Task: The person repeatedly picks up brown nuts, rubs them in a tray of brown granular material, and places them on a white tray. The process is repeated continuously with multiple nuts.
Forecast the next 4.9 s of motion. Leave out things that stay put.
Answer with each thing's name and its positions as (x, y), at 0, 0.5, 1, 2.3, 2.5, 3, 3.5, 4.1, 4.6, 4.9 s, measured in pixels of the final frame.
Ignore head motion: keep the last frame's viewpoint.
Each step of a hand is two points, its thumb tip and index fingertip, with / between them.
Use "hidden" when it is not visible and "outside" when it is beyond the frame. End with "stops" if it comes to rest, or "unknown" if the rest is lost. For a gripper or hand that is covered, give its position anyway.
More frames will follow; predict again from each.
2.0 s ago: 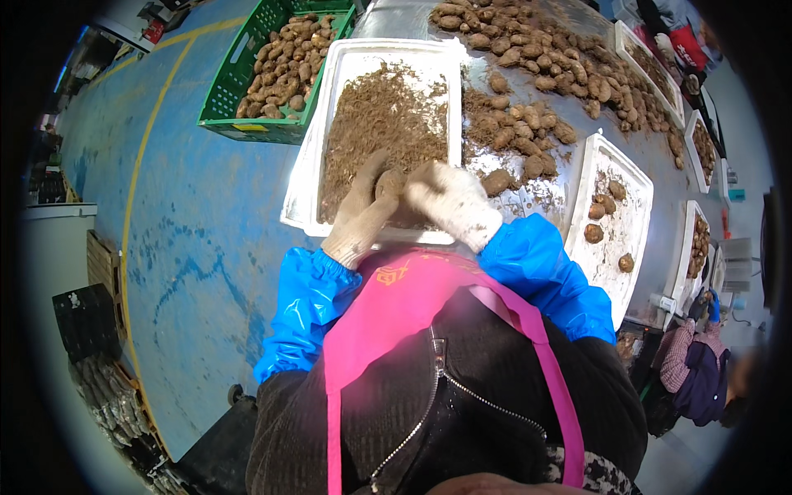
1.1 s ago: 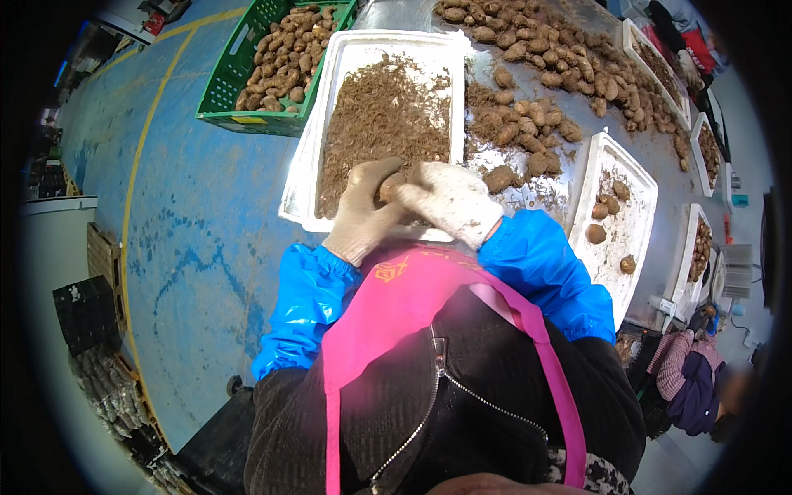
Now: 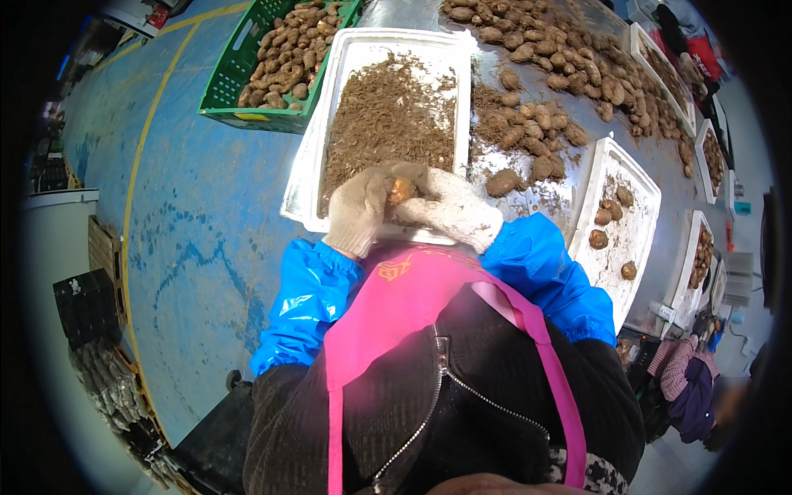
brown oval taro: (400, 191) (407, 182) (411, 182) (415, 190) (380, 166) (403, 177) (407, 176) (393, 165) (503, 160) (639, 223)
left hand: (387, 175)/(393, 174) (384, 180)/(384, 161) (402, 194)/(396, 185) (412, 191)/(410, 148) (381, 183)/(377, 135) (401, 189)/(385, 137) (408, 192)/(385, 138) (387, 173)/(366, 133) (367, 168)/(371, 167) (359, 170)/(369, 173)
right hand: (403, 209)/(392, 171) (415, 199)/(399, 174) (415, 202)/(415, 158) (446, 155)/(434, 161) (466, 145)/(455, 151) (406, 187)/(402, 161) (426, 169)/(415, 167) (416, 190)/(412, 153) (490, 176)/(491, 160) (625, 213)/(629, 214)

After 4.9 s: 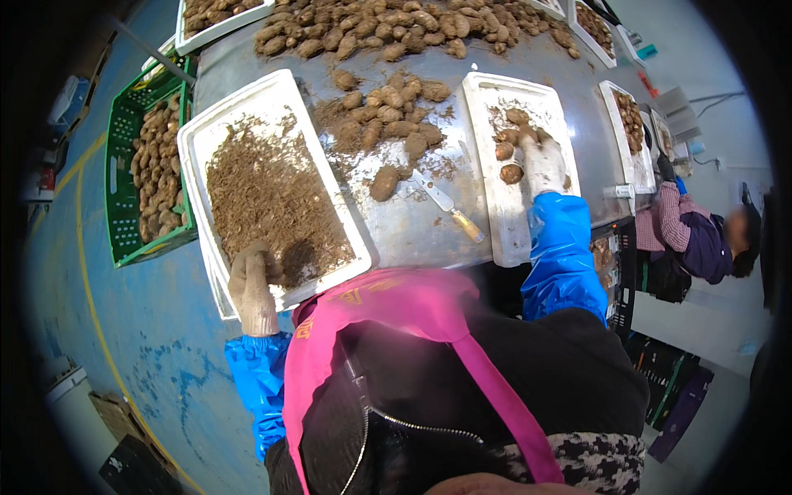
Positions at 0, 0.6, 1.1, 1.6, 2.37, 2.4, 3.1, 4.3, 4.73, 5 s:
brown oval taro: (542, 137) (548, 171) stops
brown oval taro: (385, 183) (366, 173) (291, 237) (280, 242) (278, 256) (278, 256) (283, 258) (287, 252) stops
small knife with yellowish handle: (448, 205) hidden hidden (448, 194) (340, 245) (340, 249) (331, 252) (328, 249) (326, 250) (327, 256)
left hand: (253, 254)/(265, 249) (293, 254)/(297, 244) (303, 256)/(289, 220) (298, 253)/(281, 216) (292, 259)/(283, 225) (293, 259)/(284, 224) (299, 257)/(288, 225) (305, 268)/(298, 244) (294, 259)/(281, 230) (290, 255)/(283, 227)
right hand: (524, 135)/(530, 131) (377, 180)/(369, 158) (335, 219)/(316, 190) (452, 210)/(455, 192) (339, 253)/(330, 252) (341, 255)/(333, 258) (333, 261)/(324, 249) (330, 255)/(314, 235) (328, 259)/(313, 238) (334, 265)/(316, 248)

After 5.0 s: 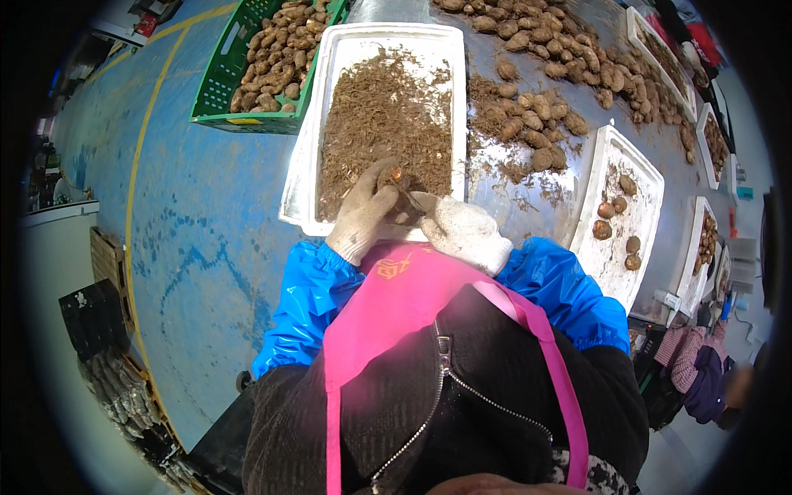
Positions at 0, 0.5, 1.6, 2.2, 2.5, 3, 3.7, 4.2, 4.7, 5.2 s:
brown oval taro: (395, 183) (395, 187) (389, 191) (388, 196) (386, 198) (388, 200) (388, 192) stops
small knife with yellowish handle: (423, 210) (422, 213) (421, 209) (426, 207) (437, 201) (431, 200) (428, 204) (420, 210) (421, 204) (418, 213)
left hand: (393, 190)/(393, 163) (397, 195)/(393, 166) (383, 194)/(385, 176) (392, 205)/(392, 177) (390, 209)/(386, 177) (391, 214)/(390, 177) (394, 203)/(385, 169) (397, 200)/(385, 166) (393, 194)/(385, 166) (391, 195)/(386, 171)
right hand: (426, 222)/(415, 198) (424, 222)/(415, 200) (430, 222)/(417, 201) (426, 216)/(422, 211) (430, 213)/(432, 215) (429, 216)/(426, 217) (431, 212)/(433, 204) (423, 219)/(427, 209) (421, 220)/(421, 208) (419, 223)/(416, 208)

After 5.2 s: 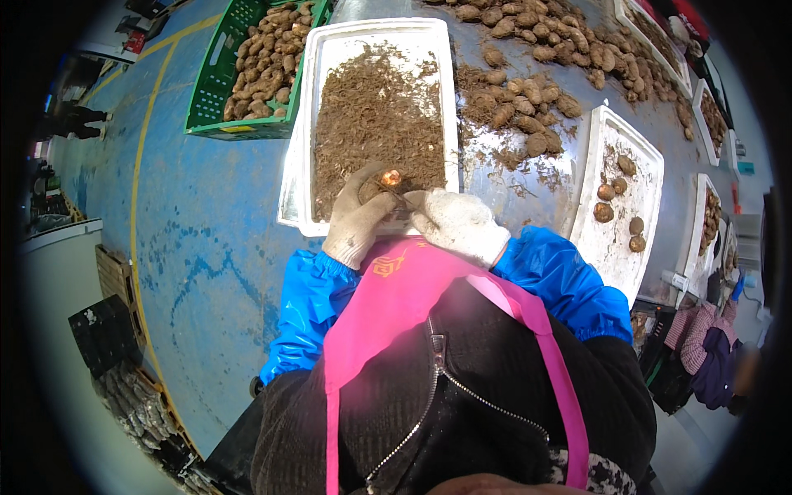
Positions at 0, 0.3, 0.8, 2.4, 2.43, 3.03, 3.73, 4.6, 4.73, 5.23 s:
left hand: (385, 191)/(379, 167) (380, 198)/(376, 171) (379, 196)/(369, 166) (378, 194)/(370, 166) (377, 193)/(370, 164) (382, 201)/(378, 170) (382, 194)/(377, 170) (353, 169)/(388, 177) (342, 170)/(383, 174) (351, 163)/(390, 165)
right hand: (415, 217)/(412, 202) (419, 213)/(413, 196) (412, 222)/(412, 209) (417, 215)/(414, 201) (419, 213)/(416, 200) (418, 217)/(418, 206) (411, 218)/(410, 205) (414, 215)/(407, 201) (445, 197)/(439, 181) (465, 182)/(467, 159)

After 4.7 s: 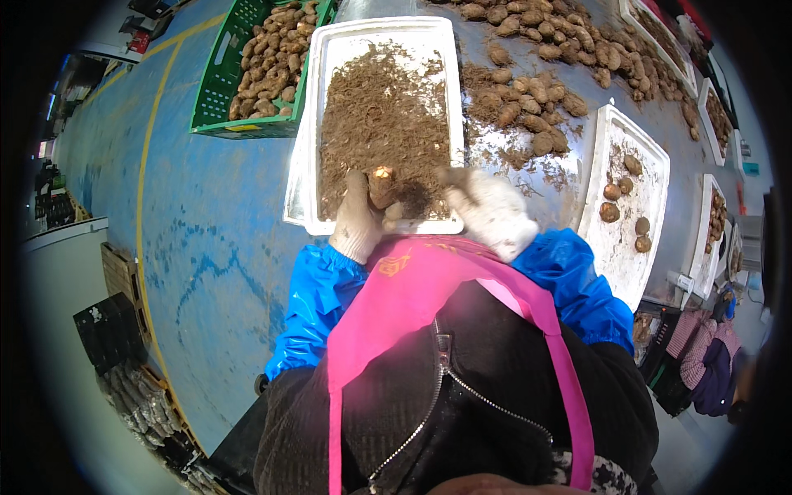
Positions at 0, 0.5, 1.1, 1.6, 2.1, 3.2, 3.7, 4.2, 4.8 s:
brown oval taro: (382, 186) (390, 180) (371, 175) (375, 173) hidden (389, 165) (374, 171) (380, 175) (371, 172)
left hand: (347, 169)/(389, 173) (356, 162)/(396, 164) (336, 159)/(371, 156) (347, 156)/(378, 155) (397, 183)/(407, 161) (399, 191)/(384, 135) (372, 170)/(373, 139) (370, 186)/(362, 131) (359, 177)/(354, 134)
right hand: (451, 196)/(445, 180) (470, 181)/(473, 158) (416, 177)/(430, 173) (402, 200)/(412, 188) (381, 217)/(365, 185) (409, 132)/(411, 132) (416, 153)/(424, 146) (411, 141)/(421, 135) (401, 149)/(401, 135)

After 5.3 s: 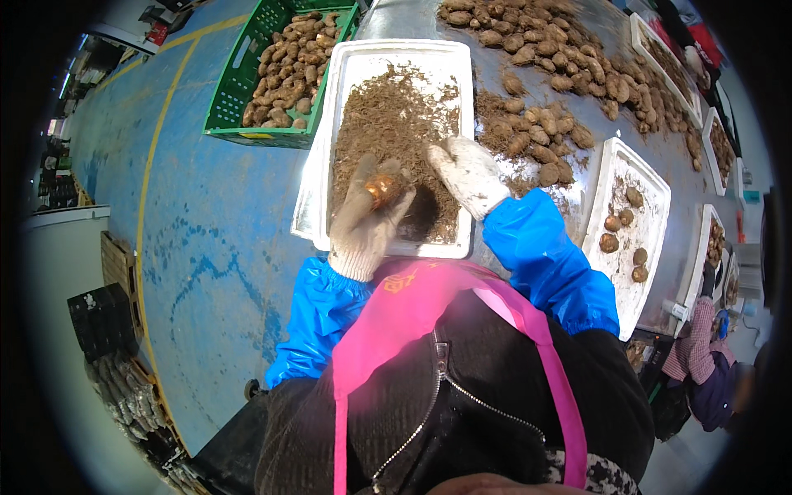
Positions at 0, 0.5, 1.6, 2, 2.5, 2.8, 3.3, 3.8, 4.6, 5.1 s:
brown oval taro: (385, 191) (397, 194) (387, 190) (390, 190) (392, 189) (393, 187) (402, 195) stops
left hand: (363, 191)/(370, 158) (373, 189)/(390, 166) (376, 213)/(369, 157) (417, 213)/(385, 159) (400, 211)/(365, 154) (404, 212)/(407, 177) (407, 218)/(387, 184) (409, 219)/(418, 202) (408, 211)/(386, 157) (412, 215)/(381, 158)
right hand: (426, 149)/(441, 157) (411, 144)/(428, 154) (412, 168)/(399, 150) (387, 190)/(366, 174) (395, 193)/(387, 158) (406, 191)/(391, 156) (406, 153)/(419, 166) (424, 176)/(396, 166) (409, 187)/(398, 167) (411, 147)/(418, 147)

